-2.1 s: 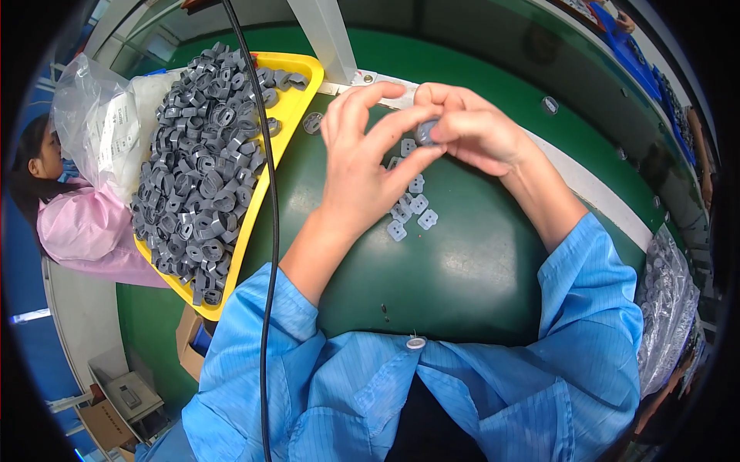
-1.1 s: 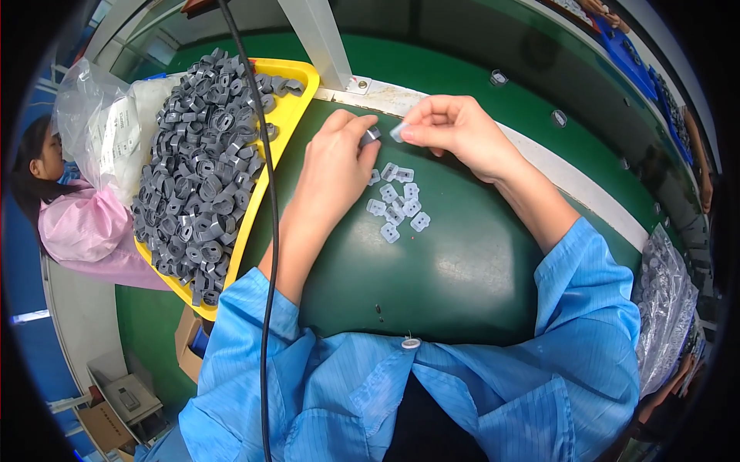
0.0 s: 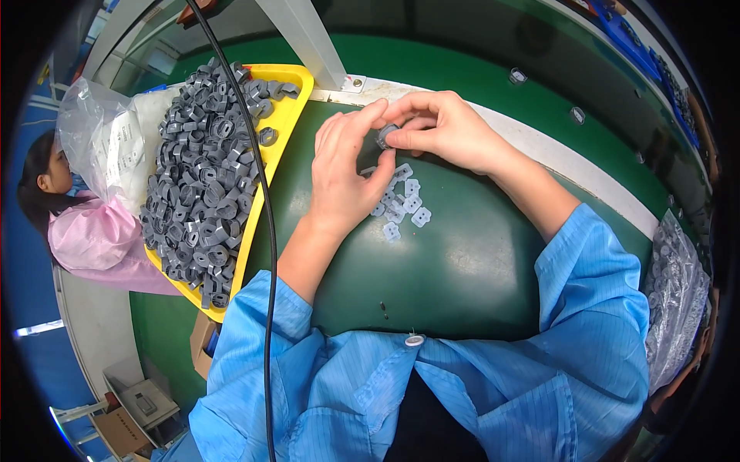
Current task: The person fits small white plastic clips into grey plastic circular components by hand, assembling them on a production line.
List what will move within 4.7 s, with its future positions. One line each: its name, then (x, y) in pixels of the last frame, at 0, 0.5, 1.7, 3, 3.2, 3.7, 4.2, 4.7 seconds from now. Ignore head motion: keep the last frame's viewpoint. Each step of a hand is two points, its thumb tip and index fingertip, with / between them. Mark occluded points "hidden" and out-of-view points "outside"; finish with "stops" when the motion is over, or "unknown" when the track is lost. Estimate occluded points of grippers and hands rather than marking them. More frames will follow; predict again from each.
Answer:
grey circular component: (387, 136) (389, 149) (488, 69) (507, 72) stops
grey circular component: hidden hidden hidden (357, 122) (363, 128) (379, 127) (388, 143) (376, 138)
small white clip: (371, 174) (371, 174) (371, 174) (406, 140) (393, 132) (381, 123) (380, 129) (379, 135)
left hand: (389, 152)/(387, 102) (400, 162)/(406, 119) (266, 131)/(246, 123) (337, 110)/(372, 106) (345, 115)/(370, 116) (360, 115)/(383, 113) (377, 123)/(393, 131) (365, 119)/(382, 134)
right hand: (392, 136)/(392, 130) (399, 150)/(399, 146) (488, 65)/(491, 51) (414, 138)/(413, 124) (401, 132)/(403, 124) (390, 130)/(393, 117) (399, 142)/(397, 133) (406, 119)/(391, 111)

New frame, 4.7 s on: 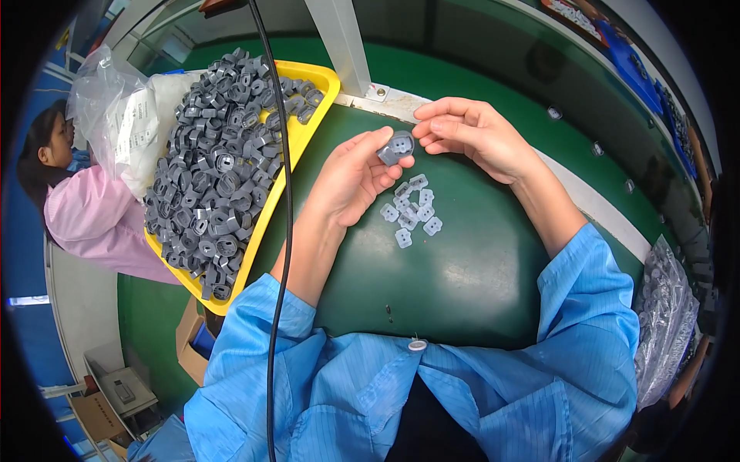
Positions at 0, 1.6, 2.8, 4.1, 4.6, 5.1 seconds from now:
grey circular component: (397, 147) (609, 159) stops
grey circular component: hidden (393, 143) (411, 151) (553, 119) stops
grey circular component: hidden hidden hidden (378, 103) (377, 98) (390, 128)
grey circular component: hidden hidden hidden (368, 128) (371, 122) (374, 152)
grey circular component: hidden hidden hidden (360, 163) (434, 164) (434, 164)
grey circular component: hidden hidden hidden (348, 150) (415, 154) (415, 154)
small white clip: (417, 181) (396, 137) (406, 152) hidden hidden hidden
small white clip: (425, 198) (425, 198) (425, 198) (434, 172) (421, 155) (393, 130)
left hand: (387, 127)/(401, 143) (412, 151)/(389, 132) (420, 160)/(416, 123) (359, 109)/(364, 96) (353, 98)/(374, 100) (374, 119)/(394, 125)
right hand: (426, 131)/(411, 123) (405, 141)/(407, 142) (421, 158)/(408, 143) (447, 184)/(431, 165) (431, 152)/(433, 143) (401, 132)/(400, 119)

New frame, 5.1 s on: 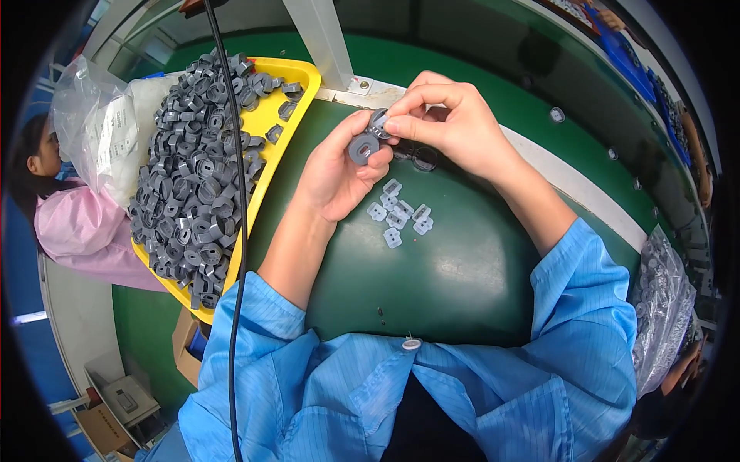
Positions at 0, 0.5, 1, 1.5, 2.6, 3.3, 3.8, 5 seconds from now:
grey circular component: (379, 122) (396, 123) (384, 115) (385, 116) (406, 130) (396, 154) (432, 143) (542, 114)
grey circular component: (363, 148) (377, 146) (376, 143) (373, 144) (389, 154) (377, 149) (402, 173) (394, 128)
small white clip: (392, 187) (392, 187) (392, 187) (392, 187) (392, 187) hidden hidden (396, 124)
left hand: (362, 113)/(383, 119) (370, 107)/(387, 116) (361, 107)/(386, 112) (358, 108)/(385, 112) (387, 113)/(400, 125) (375, 110)/(394, 125) (401, 180)/(418, 160) (401, 144)/(399, 110)
right hand: (391, 126)/(390, 113) (395, 124)/(390, 116) (398, 114)/(397, 106) (397, 126)/(392, 117) (405, 126)/(398, 120) (404, 159)/(405, 146) (437, 142)/(440, 121) (406, 120)/(402, 125)

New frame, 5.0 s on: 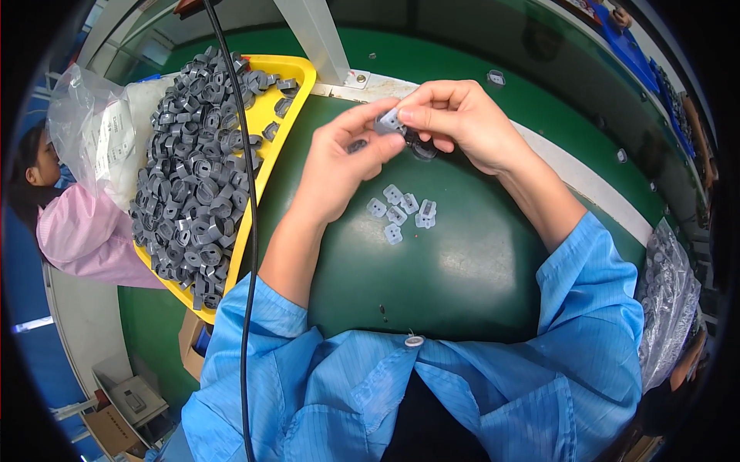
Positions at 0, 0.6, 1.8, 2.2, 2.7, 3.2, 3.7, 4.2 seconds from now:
grey circular component: (387, 122) (389, 120) (403, 135) (428, 118) (501, 73) stops
grey circular component: (424, 149) (424, 149) (424, 149) (424, 149) (409, 136) (396, 114) (393, 117) (409, 131)
grey circular component: (410, 137) hidden hidden hidden (386, 142) (370, 128) (373, 135) (384, 145)
grey circular component: (357, 146) (367, 145) (367, 150) (377, 150) (365, 143) (355, 138) (361, 149) (370, 157)
small white clip: (391, 118) (385, 118) (402, 136) hidden hidden hidden hidden hidden
small white clip: (428, 209) (428, 209) (428, 209) (428, 209) (428, 209) (429, 202) (395, 115) (407, 127)
left hand: (396, 138)/(394, 104) (360, 103)/(392, 99) (408, 154)/(408, 117) (410, 136)/(404, 96) (408, 150)/(401, 124) (399, 134)/(387, 109) (404, 135)/(388, 102) (415, 143)/(409, 110)
right hand: (401, 114)/(397, 119) (393, 119)/(393, 118) (409, 137)/(402, 124) (429, 107)/(426, 102) (465, 127)/(469, 112) (433, 203)/(441, 195) (401, 118)/(404, 114) (415, 121)/(408, 116)

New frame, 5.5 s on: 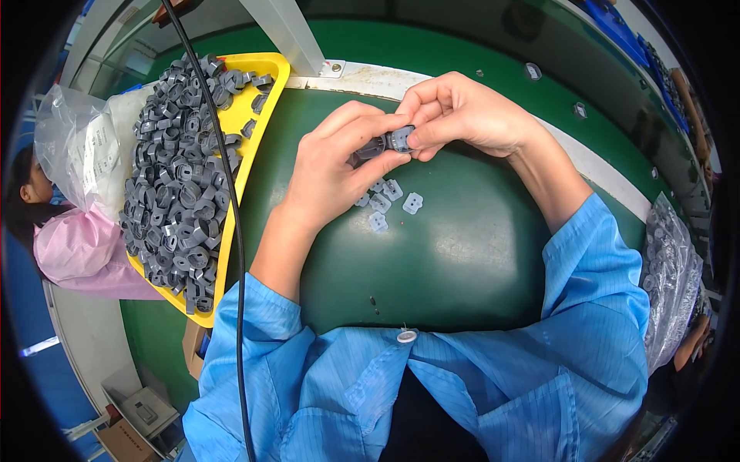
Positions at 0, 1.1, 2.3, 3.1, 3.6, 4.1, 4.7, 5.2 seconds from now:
grey circular component: (400, 140) (454, 53) (560, 93) stops
grey circular component: (370, 149) (345, 111) (359, 112) (364, 98) (365, 101) (357, 99) (375, 109) (385, 105)
grey circular component: hidden (328, 131) (340, 137) (344, 143) (348, 141) (345, 143) stops
small white clip: (392, 189) (392, 189) (371, 112) (368, 104) (375, 97) (365, 99) (382, 111) hidden
left hand: (399, 157)/(402, 120) (373, 122)/(357, 103) (377, 132)/(359, 99) (346, 98)/(375, 96) (350, 97)/(373, 101) (346, 96)/(371, 102) (391, 128)/(381, 101) (389, 126)/(378, 106)
right hand: (410, 140)/(397, 130) (453, 54)/(453, 43) (381, 114)/(382, 112) (381, 107)/(379, 99) (382, 102)/(385, 90) (384, 100)/(383, 91) (391, 105)/(385, 101) (390, 114)/(385, 105)

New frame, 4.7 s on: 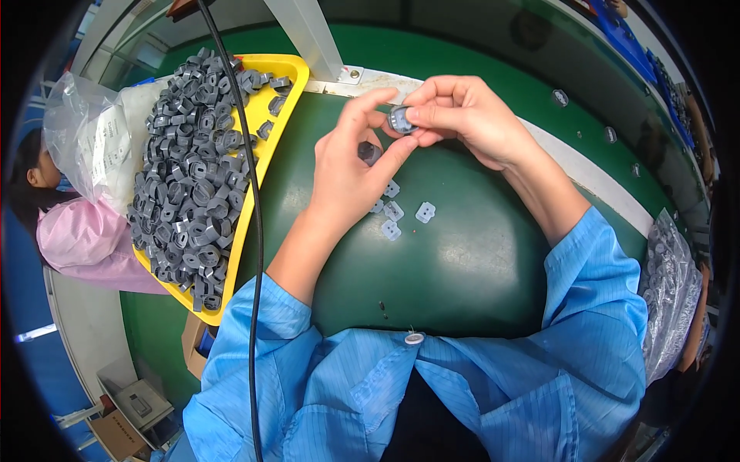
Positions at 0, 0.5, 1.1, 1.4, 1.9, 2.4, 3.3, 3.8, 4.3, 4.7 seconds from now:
grey circular component: (400, 119) (412, 117) (483, 61) (491, 66) stops
grey circular component: (369, 152) (375, 158) (375, 134) (384, 131) (385, 131) (395, 127) (406, 154) (473, 75) (495, 62) (495, 62)
bunch of grey circular components: hidden hidden hidden hidden hidden hidden hidden hidden (238, 125) (345, 113)
small white clip: (425, 213) (425, 213) (425, 213) (425, 213) (387, 127) (400, 124) hidden hidden hidden hidden
small white clip: (391, 188) (391, 188) (391, 188) (391, 188) (391, 188) (391, 188) (391, 188) (391, 188) (391, 188) (403, 153)
left hand: (408, 136)/(400, 109) (407, 134)/(399, 114) (396, 148)/(394, 107) (400, 145)/(396, 109) (404, 146)/(395, 112) (411, 140)/(402, 108) (424, 162)/(424, 135) (293, 131)/(299, 97) (247, 134)/(243, 106) (362, 124)/(352, 105)
right hand: (410, 113)/(403, 108) (409, 122)/(404, 113) (484, 56)/(489, 43) (437, 212)/(447, 192) (397, 128)/(402, 122) (402, 124)/(410, 108) (421, 150)/(415, 131) (480, 77)/(481, 67) (431, 93)/(424, 81) (411, 168)/(395, 151)

